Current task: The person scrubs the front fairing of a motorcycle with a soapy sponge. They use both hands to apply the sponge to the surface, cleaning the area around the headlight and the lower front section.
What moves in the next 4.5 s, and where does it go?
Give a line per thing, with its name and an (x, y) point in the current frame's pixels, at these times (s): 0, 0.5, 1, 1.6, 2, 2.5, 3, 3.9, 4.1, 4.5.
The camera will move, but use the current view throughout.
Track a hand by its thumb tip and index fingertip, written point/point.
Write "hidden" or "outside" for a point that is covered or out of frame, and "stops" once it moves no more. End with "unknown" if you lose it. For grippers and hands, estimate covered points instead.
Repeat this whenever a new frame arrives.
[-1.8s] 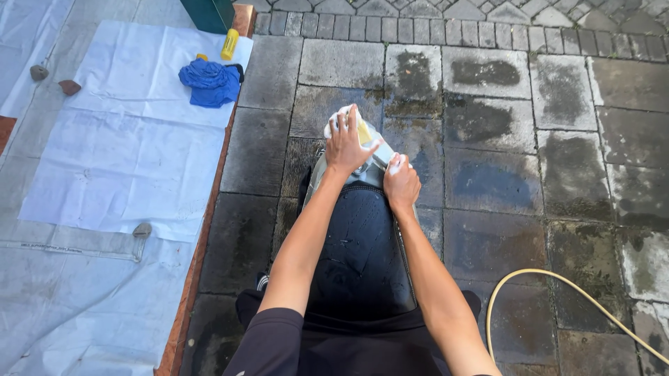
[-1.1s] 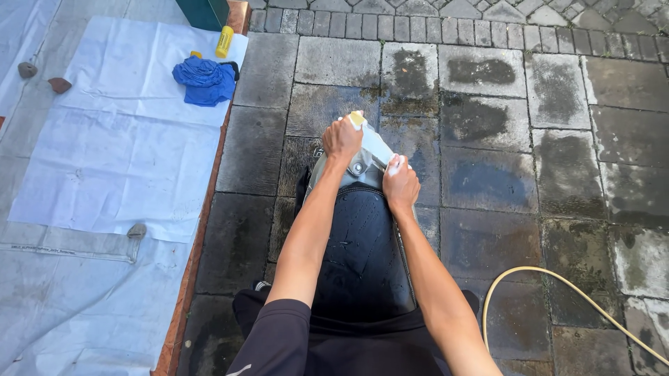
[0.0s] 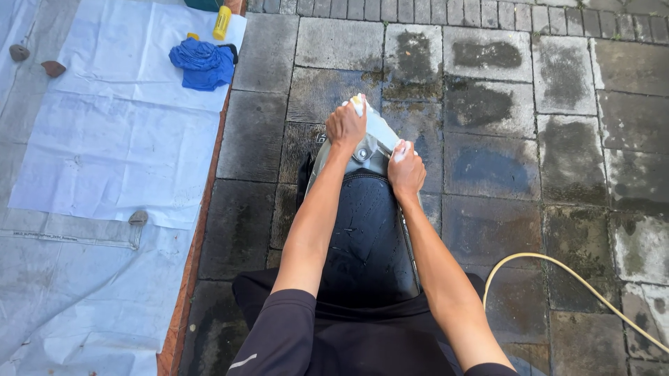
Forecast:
yellow soapy sponge: (358, 102) (360, 105) (361, 113) (350, 113) (313, 152) (310, 147) (331, 127) (295, 194) (294, 194) (306, 152)
left hand: (363, 101)/(358, 120) (366, 104)/(356, 118) (368, 114)/(355, 110) (358, 113)/(346, 111) (322, 145)/(321, 149) (321, 139)/(319, 146) (344, 124)/(334, 140) (304, 185)/(309, 201) (303, 184)/(308, 200) (313, 143)/(318, 162)

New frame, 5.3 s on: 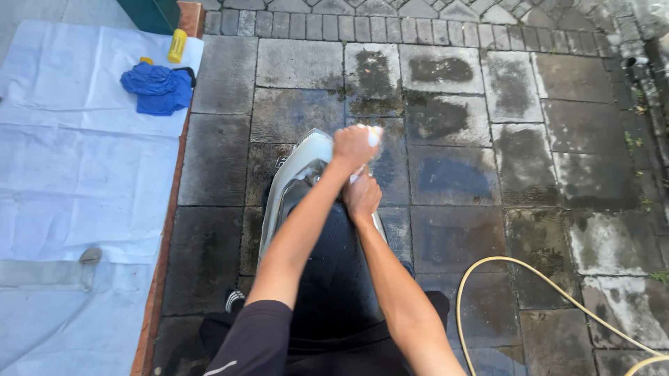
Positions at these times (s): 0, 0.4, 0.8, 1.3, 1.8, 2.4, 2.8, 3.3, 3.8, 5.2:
yellow soapy sponge: (374, 134) (297, 148) (278, 176) (272, 204) (321, 148) (312, 134) (330, 129) (371, 132) (389, 157) (387, 176)
left hand: (377, 136)/(362, 141) (308, 143)/(302, 160) (285, 167)/(291, 185) (283, 196)/(284, 208) (328, 151)/(316, 131) (316, 151)/(294, 132) (308, 149)/(301, 157) (292, 167)/(298, 179) (292, 167)/(298, 176) (279, 188)/(292, 204)
right hand: (354, 173)/(355, 181) (370, 166)/(369, 175) (368, 164)/(367, 172) (365, 165)/(367, 174) (326, 173)/(328, 144) (318, 146)/(322, 129) (337, 137)/(338, 122) (359, 129)/(366, 143) (381, 154)/(382, 168) (379, 172)/(383, 188)

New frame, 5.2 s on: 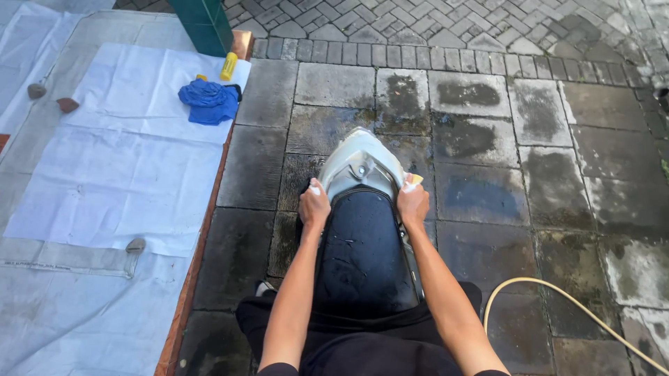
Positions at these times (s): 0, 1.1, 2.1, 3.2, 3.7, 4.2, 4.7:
yellow soapy sponge: (414, 181) (423, 201) (385, 137) (352, 140) (375, 152) (418, 200) (429, 180)
left hand: (318, 181)/(326, 200) (321, 184)/(326, 199) (323, 181)/(326, 196) (349, 148)/(348, 156) (337, 174)/(338, 185) (326, 186)/(330, 199) (327, 188)/(332, 204)
right hand: (408, 175)/(409, 193) (422, 200)/(424, 206) (389, 138)/(397, 140) (354, 137)/(361, 144) (365, 154)/(375, 144) (406, 195)/(414, 190) (421, 179)/(423, 192)

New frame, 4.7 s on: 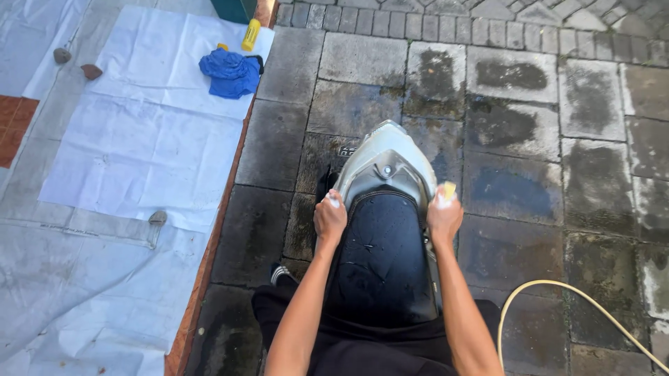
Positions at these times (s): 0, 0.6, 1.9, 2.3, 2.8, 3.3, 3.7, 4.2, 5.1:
yellow soapy sponge: (447, 191) (426, 144) (416, 134) (440, 181) (446, 208) (391, 126) (411, 146) (454, 212) (375, 134)
right hand: (439, 190)/(439, 203) (417, 146)/(422, 156) (410, 135)/(414, 151) (433, 181)/(429, 193) (440, 205)/(436, 217) (384, 131)/(396, 134) (400, 150)/(405, 152) (449, 213)/(449, 214) (368, 141)/(364, 138)

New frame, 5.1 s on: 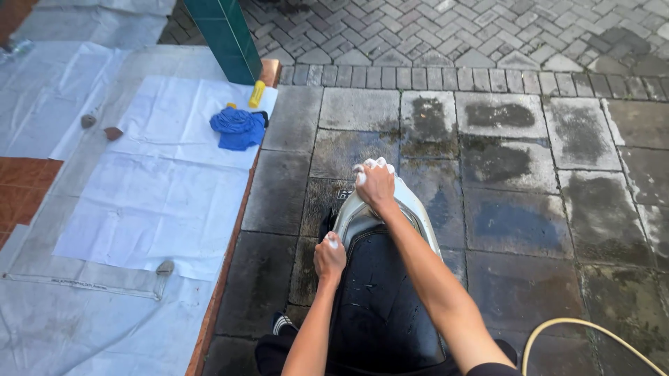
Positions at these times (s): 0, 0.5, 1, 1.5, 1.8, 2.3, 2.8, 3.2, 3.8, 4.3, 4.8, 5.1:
yellow soapy sponge: (366, 169) (395, 172) (448, 228) (445, 229) (443, 229) (440, 230) (439, 219) (438, 210) (437, 196) (444, 223) hidden hidden
left hand: (332, 232)/(340, 250) (333, 230)/(340, 243) (335, 219)/(344, 230) (343, 220)/(350, 236) (334, 218)/(342, 233) (325, 219)/(334, 233) (338, 210)/(341, 213) (358, 181)/(351, 187) (333, 215)/(343, 228) (330, 216)/(338, 231) (352, 179)/(353, 187) (374, 158)/(371, 168)
right hand: (359, 176)/(356, 174) (388, 171)/(392, 170) (444, 225)/(444, 225) (408, 164)/(410, 171) (384, 154)/(388, 158) (436, 227)/(432, 230) (400, 172)/(405, 180) (374, 161)/(380, 165) (432, 191)/(432, 200) (444, 218)/(437, 224) (406, 164)/(410, 174) (390, 147)/(396, 156)

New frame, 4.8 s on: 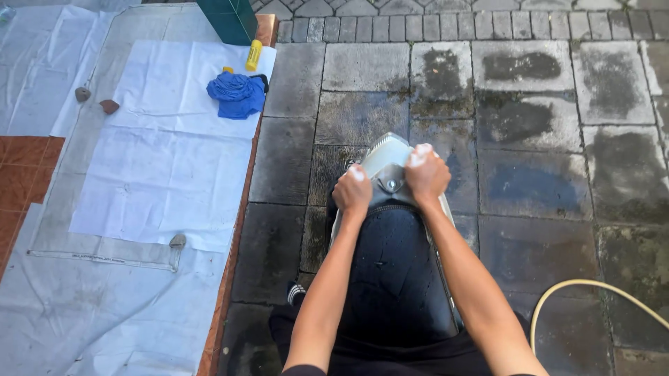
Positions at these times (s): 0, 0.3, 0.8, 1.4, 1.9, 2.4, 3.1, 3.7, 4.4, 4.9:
yellow soapy sponge: hidden hidden hidden hidden hidden hidden hidden hidden (429, 176) (451, 207)
left hand: (360, 168)/(361, 175) (384, 145)/(380, 155) (352, 187)/(360, 197) (342, 198)/(352, 212) (381, 141)/(376, 152) (355, 173)/(357, 182) (329, 184)/(335, 196) (381, 154)/(374, 163) (352, 203)/(335, 198) (348, 201)/(335, 202)
right hand: (417, 152)/(421, 162) (402, 135)/(407, 144) (444, 181)/(444, 184) (449, 205)/(447, 210) (398, 133)/(402, 143) (409, 156)/(416, 161) (441, 182)/(437, 195) (392, 149)/(398, 157) (423, 177)/(433, 166) (442, 203)/(452, 202)

